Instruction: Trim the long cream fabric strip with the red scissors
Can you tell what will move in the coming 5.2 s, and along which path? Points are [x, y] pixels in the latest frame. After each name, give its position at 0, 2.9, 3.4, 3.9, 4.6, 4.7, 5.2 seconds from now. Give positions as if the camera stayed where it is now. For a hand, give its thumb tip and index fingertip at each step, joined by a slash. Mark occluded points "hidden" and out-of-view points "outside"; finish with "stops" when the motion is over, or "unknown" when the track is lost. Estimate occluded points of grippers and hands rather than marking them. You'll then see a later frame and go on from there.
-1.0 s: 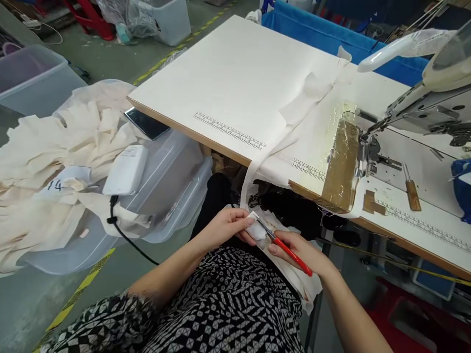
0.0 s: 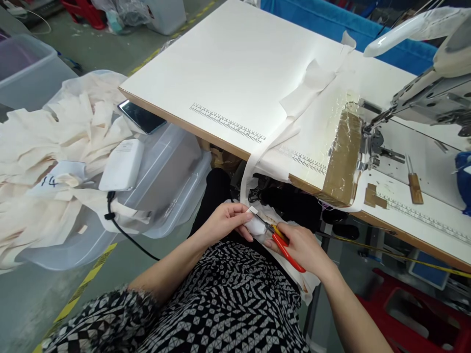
red-handled scissors: [277, 238] hidden [276, 242] [270, 238] [265, 235] [266, 236] [286, 245]
long cream fabric strip: [261, 152] [269, 163] [276, 169] [276, 168] [276, 168] [277, 167] [280, 162]
left hand: [258, 214]/[254, 223] [242, 213]/[240, 218] [246, 220]/[244, 227] [245, 220]/[244, 229] [245, 221]/[242, 230] [245, 220]/[242, 229] [255, 191]/[255, 185]

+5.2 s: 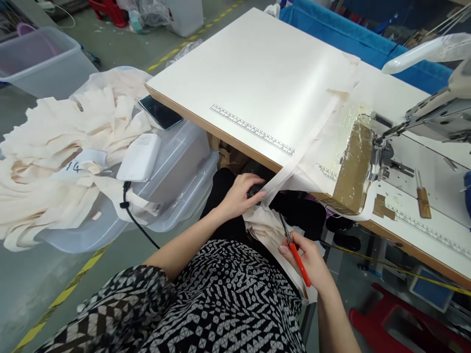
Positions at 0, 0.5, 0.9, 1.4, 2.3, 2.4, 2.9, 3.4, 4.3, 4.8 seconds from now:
red-handled scissors: [293, 248] [292, 253] [289, 245] [279, 241] [276, 244] [275, 244] [286, 235] [285, 247] [364, 288] hidden
long cream fabric strip: [293, 167] [267, 159] [270, 160] [269, 160] [270, 159] [269, 160] [268, 161] [272, 158] [285, 158] [284, 175]
left hand: [266, 192]/[265, 186] [237, 212]/[242, 212] [266, 224]/[257, 233] [266, 217]/[258, 224] [264, 217]/[256, 225] [266, 219]/[256, 227] [264, 219]/[259, 227] [274, 138]/[271, 143] [327, 129]/[314, 140] [261, 212]/[252, 216]
right hand: [278, 247]/[289, 251] [276, 253]/[286, 258] [275, 249]/[287, 253] [269, 247]/[284, 252] [263, 246]/[282, 251] [263, 244]/[280, 249] [268, 235]/[270, 235] [276, 240]/[276, 241] [337, 268]/[326, 268] unknown

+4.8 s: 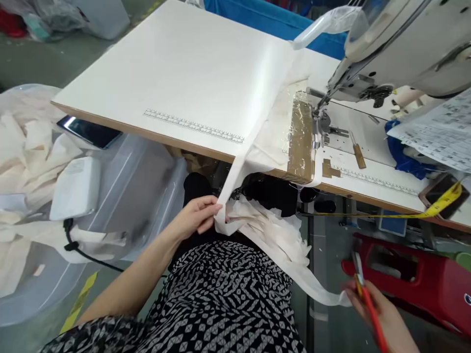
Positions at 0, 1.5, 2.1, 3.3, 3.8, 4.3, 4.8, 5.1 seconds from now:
red-handled scissors: hidden [252, 234] [261, 232] [261, 230] [252, 230] stops
long cream fabric strip: [240, 165] [248, 166] [258, 151] [207, 144] stops
left hand: [225, 206]/[221, 213] [226, 221]/[226, 231] [222, 218]/[224, 211] [230, 217]/[228, 224] [227, 212]/[229, 222] [227, 213]/[229, 222] stops

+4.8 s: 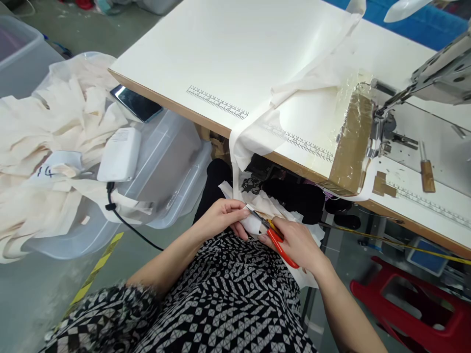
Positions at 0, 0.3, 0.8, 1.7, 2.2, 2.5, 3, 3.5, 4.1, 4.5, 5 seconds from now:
red-handled scissors: [272, 232] [276, 233] [278, 224] [451, 298] [327, 258] [292, 247] [277, 230] [275, 231] [272, 228] [287, 235] [290, 244]
long cream fabric strip: [243, 131] [243, 131] [244, 135] [249, 169] [282, 159] [284, 161] [282, 164] [282, 165] [283, 163] [291, 155] [259, 139]
left hand: [256, 211]/[252, 220] [256, 212]/[251, 221] [257, 191]/[257, 195] [259, 147]/[258, 144] [256, 208]/[250, 214] [256, 212]/[252, 218] [251, 210]/[251, 219] [251, 211]/[249, 220] [253, 212]/[248, 222] [255, 187]/[252, 172] [226, 199]/[228, 199]
right hand: [259, 235]/[278, 237] [262, 236]/[283, 240] [261, 221]/[265, 222] [380, 260]/[374, 254] unknown

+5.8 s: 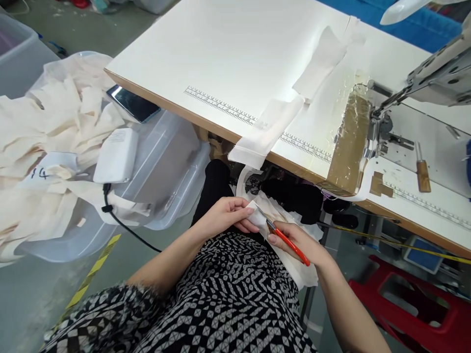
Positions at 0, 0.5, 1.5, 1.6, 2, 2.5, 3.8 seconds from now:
red-handled scissors: [277, 231] [275, 231] [275, 234] [278, 235] [281, 222] [276, 220] [274, 234]
long cream fabric strip: [252, 150] [252, 149] [253, 150] [252, 150] [253, 149] [252, 148] [274, 164]
left hand: [259, 209]/[255, 216] [260, 206]/[252, 215] [261, 211]/[253, 219] [261, 211]/[254, 219] [263, 211]/[258, 212] [262, 209]/[255, 213] [323, 104]/[309, 122]
right hand: [267, 237]/[281, 241] [264, 238]/[283, 241] [261, 235]/[282, 240] [264, 235]/[286, 241] [263, 224]/[263, 219] [258, 222]/[261, 224] [264, 226]/[268, 234]

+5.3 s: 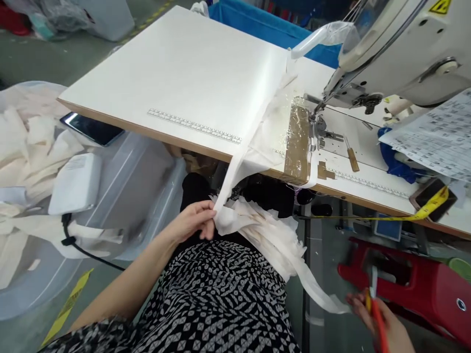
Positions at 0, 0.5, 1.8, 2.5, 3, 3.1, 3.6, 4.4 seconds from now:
red-handled scissors: [375, 309] [256, 238] [245, 233] [262, 238] [262, 236] [261, 233] [253, 228] [251, 231]
long cream fabric strip: [237, 165] [246, 168] [246, 167] [254, 158] [226, 160] [223, 157] stops
left hand: [220, 211]/[216, 217] [223, 219]/[223, 227] [223, 218]/[222, 228] [230, 184]/[231, 187] [220, 220]/[227, 218] [228, 221]/[228, 224] [230, 211]/[228, 220] [228, 209]/[226, 220]
right hand: [350, 287]/[347, 291] [246, 243]/[260, 245] [234, 236]/[254, 234] [247, 242]/[262, 243] [247, 238]/[260, 241] [247, 237]/[261, 240] [243, 237]/[259, 237] [240, 238]/[260, 238]

